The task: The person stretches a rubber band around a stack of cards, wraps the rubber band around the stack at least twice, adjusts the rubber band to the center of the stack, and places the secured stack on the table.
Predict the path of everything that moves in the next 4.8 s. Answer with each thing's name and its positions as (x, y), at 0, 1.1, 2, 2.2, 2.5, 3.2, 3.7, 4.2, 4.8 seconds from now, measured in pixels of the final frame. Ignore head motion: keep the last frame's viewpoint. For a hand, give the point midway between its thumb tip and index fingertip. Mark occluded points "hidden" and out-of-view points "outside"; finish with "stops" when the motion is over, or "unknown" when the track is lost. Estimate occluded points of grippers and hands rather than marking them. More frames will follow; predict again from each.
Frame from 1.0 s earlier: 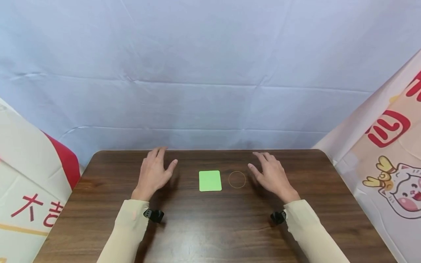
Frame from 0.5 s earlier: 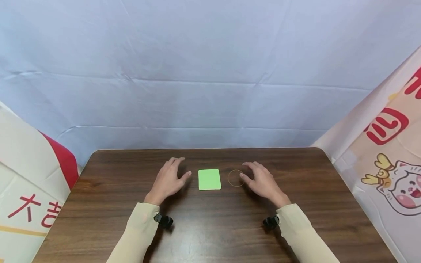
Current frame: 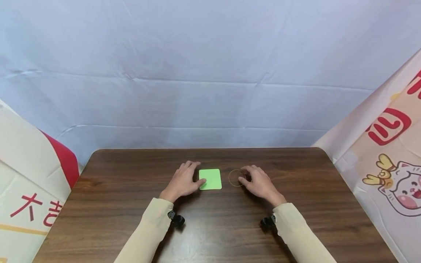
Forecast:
stack of green square cards: (210, 179) (210, 179) (210, 178) (210, 177) (210, 178) (211, 180) (211, 180) (210, 179) (206, 171)
thin tan rubber band: (237, 178) (237, 178) (236, 179) (235, 179) (237, 178) (237, 180) (239, 179) (242, 169) (239, 164)
left hand: (208, 171) (211, 179) (211, 178) (210, 177) (209, 174) (211, 177) (210, 179) (209, 178) (204, 171)
right hand: (245, 174) (241, 172) (245, 173) (246, 173) (246, 170) (244, 174) (245, 172) (245, 165) (245, 162)

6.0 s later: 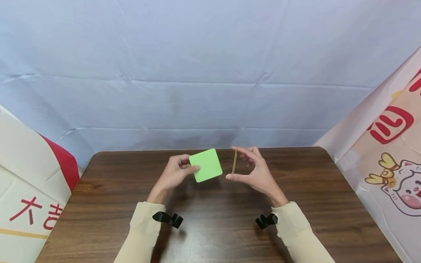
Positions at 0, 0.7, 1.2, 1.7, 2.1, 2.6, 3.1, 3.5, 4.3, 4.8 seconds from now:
stack of green square cards: (206, 165) (211, 171) (215, 175) (214, 169) (211, 163) (204, 156) (198, 152) (196, 150) (197, 147) (199, 151)
thin tan rubber band: (234, 164) (227, 171) (223, 173) (222, 171) (219, 166) (214, 162) (210, 160) (210, 160) (210, 153) (210, 156)
left hand: (204, 166) (209, 171) (214, 173) (212, 169) (209, 162) (204, 157) (197, 155) (195, 154) (197, 149) (198, 151)
right hand: (235, 162) (226, 171) (224, 173) (223, 177) (222, 182) (224, 191) (220, 186) (220, 172) (222, 165) (224, 166)

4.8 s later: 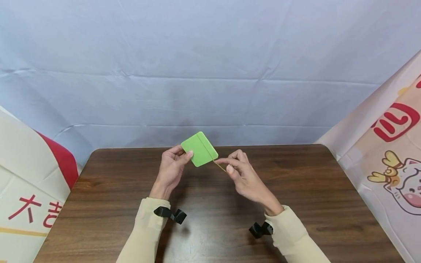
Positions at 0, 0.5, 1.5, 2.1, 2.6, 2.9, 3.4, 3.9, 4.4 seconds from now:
stack of green square cards: (199, 149) (206, 161) (215, 171) (215, 169) (216, 169) (216, 171) (216, 174) (215, 172) (213, 170)
thin tan rubber band: (210, 154) (218, 163) (226, 173) (224, 171) (226, 171) (226, 172) (226, 177) (225, 173) (223, 170)
left hand: (198, 149) (204, 159) (214, 170) (214, 167) (215, 167) (215, 168) (215, 171) (213, 170) (211, 171)

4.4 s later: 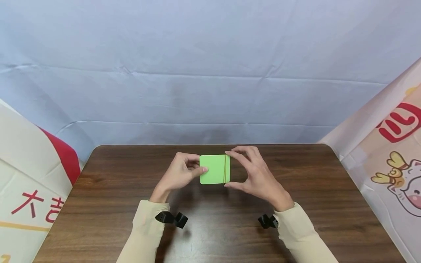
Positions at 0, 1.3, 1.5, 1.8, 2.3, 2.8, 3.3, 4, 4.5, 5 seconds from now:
right hand: (230, 170) (228, 169) (226, 169) (224, 169) (226, 169) (225, 169) (223, 169) (222, 170) (222, 169) (219, 170)

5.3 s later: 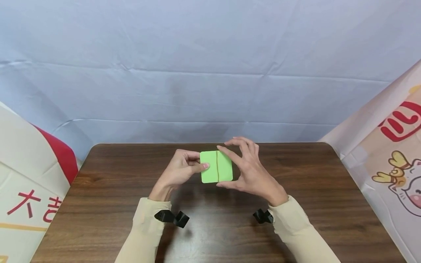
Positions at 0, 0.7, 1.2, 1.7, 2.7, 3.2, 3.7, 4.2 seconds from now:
thin tan rubber band: (218, 167) (217, 168) (216, 167) (212, 165) (214, 167) (213, 168) (212, 172) (211, 172)
left hand: (215, 164) (215, 164) (216, 163) (212, 163) (211, 169) (212, 169) stops

